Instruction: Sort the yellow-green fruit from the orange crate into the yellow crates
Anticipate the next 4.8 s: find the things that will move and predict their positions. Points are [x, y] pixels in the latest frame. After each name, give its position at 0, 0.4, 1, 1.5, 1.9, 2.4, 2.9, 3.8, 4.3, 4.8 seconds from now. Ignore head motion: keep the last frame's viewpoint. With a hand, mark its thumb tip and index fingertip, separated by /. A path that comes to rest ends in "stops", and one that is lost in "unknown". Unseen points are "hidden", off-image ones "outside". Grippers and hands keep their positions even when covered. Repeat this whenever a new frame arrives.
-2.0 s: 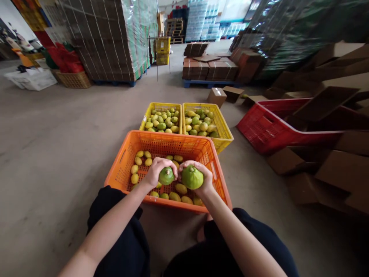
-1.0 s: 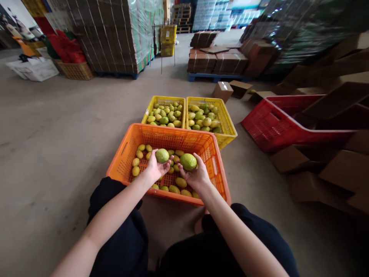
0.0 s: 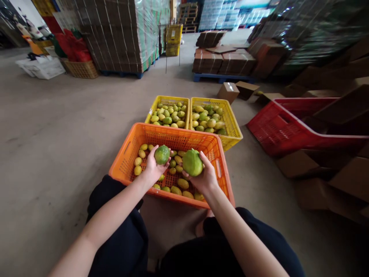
small green lemon: [162, 155] [165, 156] [166, 155] [170, 157] stops
left hand: [159, 146]/[167, 148] [161, 150]/[168, 147] [168, 149]/[164, 146] [179, 167]/[175, 150] [178, 164]/[176, 150] [177, 165]/[176, 151] [176, 166]/[177, 153] stops
right hand: [195, 151]/[190, 152] [193, 151]/[185, 154] [190, 154]/[187, 154] [181, 168]/[192, 153] stops

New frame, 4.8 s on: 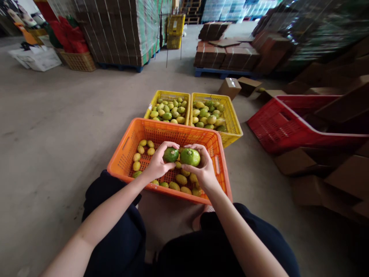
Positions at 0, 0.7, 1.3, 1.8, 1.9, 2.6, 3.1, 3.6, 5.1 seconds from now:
small green lemon: [171, 155] [165, 151] [167, 153] [166, 152] [166, 153] [162, 153] [165, 153] [164, 150] [160, 148]
large green lemon: [190, 157] [192, 161] [192, 159] [189, 161] [191, 161] [192, 164] [192, 163] [191, 159] [198, 161]
left hand: [177, 163]/[177, 150] [160, 143]/[172, 148] [164, 146]/[170, 146] [162, 144]/[172, 145] [162, 145]/[171, 144] [161, 143]/[171, 144] [160, 145]/[168, 143] [158, 145]/[168, 145] [157, 137]/[168, 140]
right hand: [182, 164]/[191, 150] [194, 150]/[186, 154] [195, 151]/[189, 153] [195, 154]/[190, 152] [196, 150]/[192, 151] [194, 155]/[189, 152] [193, 151]/[188, 153] [193, 150]/[188, 152] [200, 153]/[195, 149]

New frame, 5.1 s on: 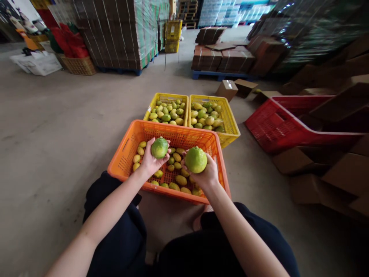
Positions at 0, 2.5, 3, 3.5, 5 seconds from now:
large green lemon: [196, 160] [208, 113] hidden hidden hidden
left hand: [156, 138]/[167, 140] [158, 164]/[159, 159] [154, 162]/[154, 159] [143, 164]/[142, 160] [180, 170]/[177, 165]
right hand: [198, 152]/[193, 148] [215, 126]/[213, 127] unknown

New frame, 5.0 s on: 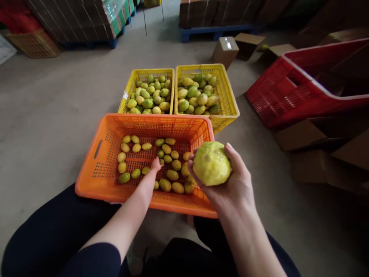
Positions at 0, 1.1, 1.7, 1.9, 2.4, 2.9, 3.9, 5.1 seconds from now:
large bumpy yellow lemon: [212, 163] [157, 163] [155, 170] [155, 172] [155, 169] [155, 171] [165, 165] [158, 179]
small yellow lemon: hidden [128, 158] [133, 161] [133, 161] [132, 162] [131, 163] [128, 161] [122, 163]
left hand: [168, 165]/[164, 160] [139, 169]/[132, 148] [143, 172]/[137, 150] [143, 173]/[137, 151] [143, 173]/[136, 151] [142, 174]/[134, 153] [123, 151]/[129, 154] [121, 150]/[125, 152]
right hand: [221, 142]/[209, 145] [144, 173]/[158, 150] [144, 178]/[154, 158] [143, 179]/[154, 159] [145, 178]/[155, 158] [143, 177]/[160, 164] [167, 152]/[164, 152] [159, 158]/[150, 163]

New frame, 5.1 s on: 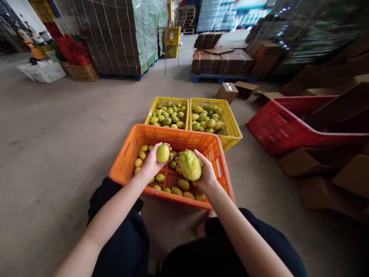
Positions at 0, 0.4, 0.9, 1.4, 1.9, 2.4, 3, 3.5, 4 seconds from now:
large bumpy yellow lemon: [190, 165] [190, 164] [192, 164] [192, 164] [189, 162] [189, 158] [190, 154] stops
small yellow lemon: [163, 153] [163, 153] [162, 153] [162, 152] [161, 154] [164, 151] [168, 148] [171, 151] [169, 147]
left hand: [163, 144]/[166, 145] [159, 143]/[164, 144] [157, 142]/[166, 145] [162, 141]/[166, 146] [158, 144]/[164, 147] [166, 146]/[165, 146] [178, 156]/[171, 142] [180, 160]/[175, 144] [176, 153]/[170, 144]
right hand: [191, 151]/[185, 153] [192, 150]/[185, 152] [194, 155]/[189, 153] [195, 151]/[189, 151] [193, 155]/[184, 154] [193, 149]/[189, 151] [181, 159]/[190, 146] [181, 159]/[190, 146] [186, 156]/[194, 147]

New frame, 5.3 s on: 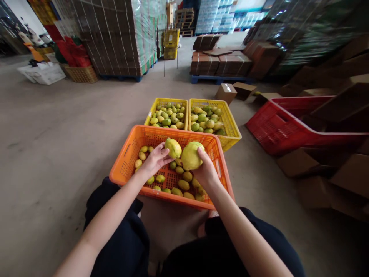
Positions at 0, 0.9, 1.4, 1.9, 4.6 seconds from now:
large bumpy yellow lemon: [192, 155] [211, 151] [214, 153] [177, 183] hidden
small yellow lemon: [173, 148] [168, 166] hidden hidden hidden
yellow-green lemon: [160, 178] [160, 178] [160, 178] [160, 178] [141, 144]
left hand: [170, 149]/[171, 144] [173, 154]/[175, 155] [152, 141]/[154, 143] [157, 149]/[158, 152] [138, 138]/[141, 136]
right hand: [197, 146]/[192, 146] [221, 143]/[209, 138] [223, 143]/[213, 142] [176, 169]/[174, 175] unknown

